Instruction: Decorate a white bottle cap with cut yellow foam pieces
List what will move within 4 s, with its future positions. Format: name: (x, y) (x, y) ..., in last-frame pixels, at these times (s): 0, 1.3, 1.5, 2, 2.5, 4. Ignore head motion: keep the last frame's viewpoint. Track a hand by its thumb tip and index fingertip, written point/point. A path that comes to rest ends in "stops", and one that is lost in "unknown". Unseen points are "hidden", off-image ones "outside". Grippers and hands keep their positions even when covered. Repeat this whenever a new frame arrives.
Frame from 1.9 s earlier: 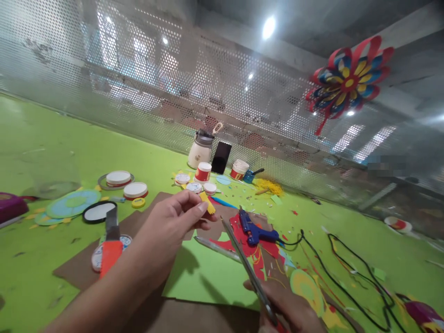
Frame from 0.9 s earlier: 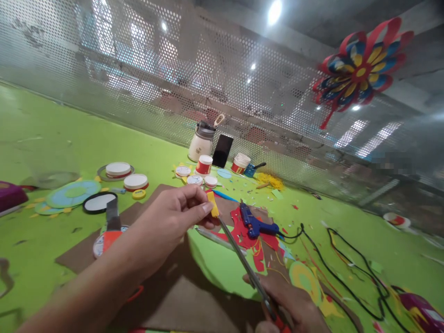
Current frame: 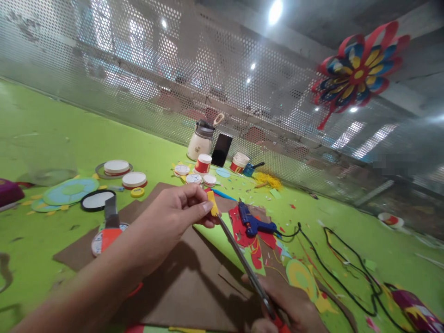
scissors with red and yellow handles: hidden (269, 289) (266, 289) (264, 290) (263, 288) (271, 262)
small yellow foam piece: (213, 203) (229, 207) (232, 209) (236, 211) (237, 213) (235, 216)
left hand: (217, 204)/(211, 213) (233, 209)/(228, 220) (235, 210)/(230, 220) (239, 213)/(233, 225) (241, 213)/(236, 226) (239, 215)/(232, 228)

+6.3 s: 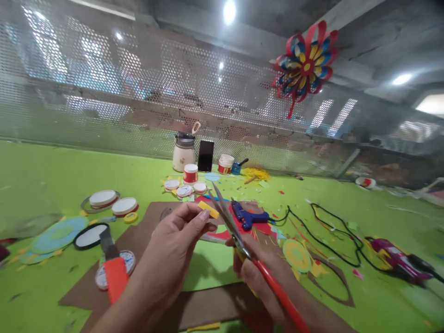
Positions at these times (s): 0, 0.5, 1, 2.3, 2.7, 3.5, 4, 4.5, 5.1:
scissors with red and yellow handles: (243, 250) (244, 257) (244, 260) (243, 262) stops
small yellow foam piece: (209, 210) (215, 213) (216, 214) (214, 215) (214, 216) stops
left hand: (211, 211)/(210, 215) (218, 215)/(217, 221) (218, 215)/(217, 224) (217, 216)/(216, 225) (218, 215)/(216, 225) (217, 216)/(215, 225) (217, 217)/(215, 225) (215, 219)/(213, 226) (215, 219)/(211, 227)
right hand: (240, 264)/(228, 252) (238, 278)/(237, 272) (238, 283)/(227, 260) (237, 290)/(227, 266) (237, 289)/(227, 263) (237, 287)/(229, 271) (235, 285)/(231, 275) (235, 285)/(229, 273) (232, 287)/(229, 275)

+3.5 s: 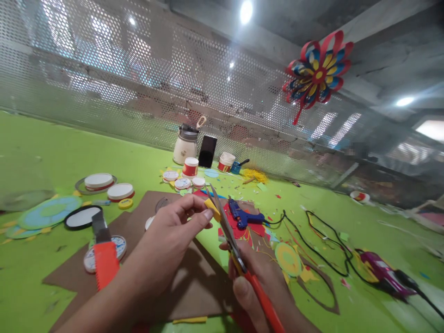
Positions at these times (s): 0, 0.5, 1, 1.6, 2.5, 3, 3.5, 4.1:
scissors with red and yellow handles: (238, 260) (237, 260) (236, 261) (235, 260) (235, 259) (235, 261) (249, 233) (254, 228)
small yellow foam piece: (213, 209) (212, 209) (212, 211) (211, 212) (210, 212) (210, 214) (218, 222) (234, 266)
left hand: (216, 209)/(213, 218) (215, 210)/(213, 218) (213, 212)/(211, 219) (213, 211)/(208, 219) (215, 211)/(206, 220) (215, 214)/(207, 220) (223, 220)/(214, 226) (240, 265)/(236, 269)
right hand: (231, 281)/(221, 266) (228, 279)/(223, 270) (228, 279)/(221, 268) (224, 281)/(221, 269) (226, 281)/(224, 274) (225, 279)/(221, 272) (243, 242)/(236, 233) (236, 253)/(234, 225)

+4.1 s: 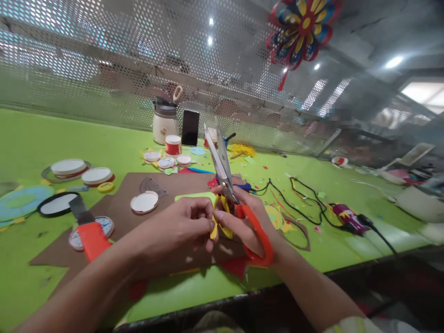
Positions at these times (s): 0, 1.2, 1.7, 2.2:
small yellow foam piece: (214, 228) (219, 205) (218, 206) (216, 199)
left hand: (219, 227)/(215, 231) (220, 203)/(213, 213) (220, 206)/(215, 216) (219, 202)/(211, 208)

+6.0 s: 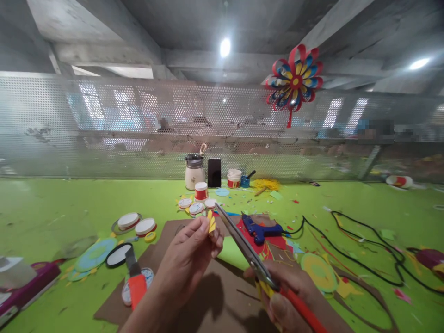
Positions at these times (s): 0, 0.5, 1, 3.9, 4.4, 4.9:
scissors with red and yellow handles: (264, 275) (285, 234) (283, 235) hidden hidden hidden
small yellow foam piece: (212, 222) (242, 244) (257, 263) (220, 229) (226, 233) (225, 232)
left hand: (210, 221)/(214, 234) (239, 245)/(232, 266) (258, 267)/(253, 285) (220, 230)/(220, 244) (225, 236)/(228, 249) (224, 235)/(225, 249)
right hand: (265, 302)/(246, 280) (269, 254)/(263, 231) (264, 256)/(260, 232) unknown

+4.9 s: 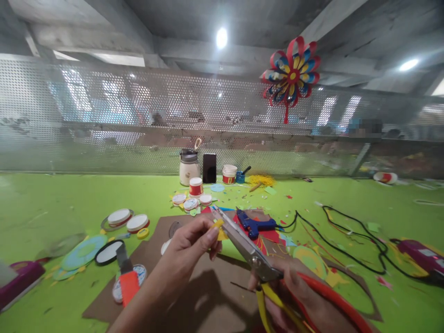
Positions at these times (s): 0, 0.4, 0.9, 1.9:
scissors with red and yellow handles: hidden (273, 239) (256, 239) (261, 212)
small yellow foam piece: (219, 228) (216, 219) (215, 219) (135, 191)
left hand: (218, 231)/(219, 245) (218, 222)/(214, 233) (219, 222)/(214, 229) (139, 196)/(135, 203)

